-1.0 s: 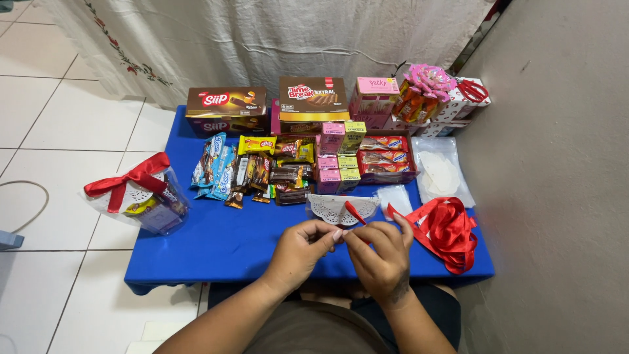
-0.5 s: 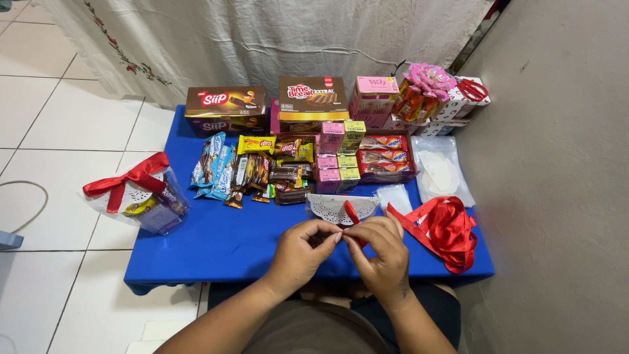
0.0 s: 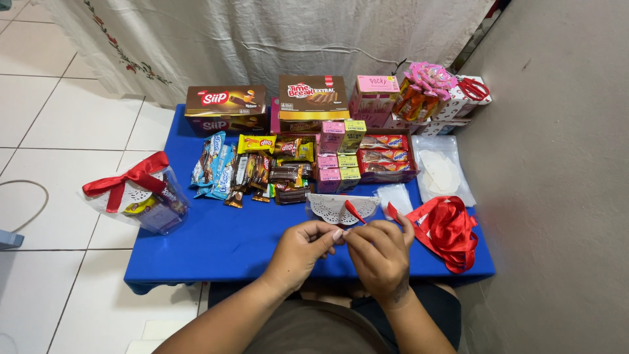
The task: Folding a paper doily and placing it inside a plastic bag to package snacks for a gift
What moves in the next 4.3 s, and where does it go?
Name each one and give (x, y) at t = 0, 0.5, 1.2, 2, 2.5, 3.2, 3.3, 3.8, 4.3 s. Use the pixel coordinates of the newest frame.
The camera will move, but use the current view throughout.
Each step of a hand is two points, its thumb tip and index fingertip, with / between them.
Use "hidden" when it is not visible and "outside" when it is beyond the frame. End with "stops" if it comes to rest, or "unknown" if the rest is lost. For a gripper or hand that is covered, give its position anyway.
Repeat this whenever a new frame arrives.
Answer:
clear snack bag with folded white doily: (341, 213) (341, 213) (341, 213) (335, 215) (335, 216) (335, 219) (335, 219) (330, 220) (329, 218)
short red satin ribbon: (355, 213) (353, 215) (356, 215) (355, 220) (355, 217) (351, 220) (351, 220) (347, 221) (343, 198)
left hand: (338, 233)/(343, 234) (337, 233)/(339, 232) (333, 231)/(334, 238) (316, 206)/(300, 179) (330, 203)/(332, 202) (334, 210)/(334, 208) (334, 211)/(333, 210) (302, 198)/(331, 208) (333, 203)/(337, 194)
right hand: (349, 235)/(347, 237) (343, 238)/(346, 230) (343, 237)/(341, 238) (346, 217)/(347, 219) (346, 207)/(348, 207) (342, 211)/(345, 213) (341, 210)/(345, 214) (342, 209)/(342, 213) (341, 203)/(341, 209)

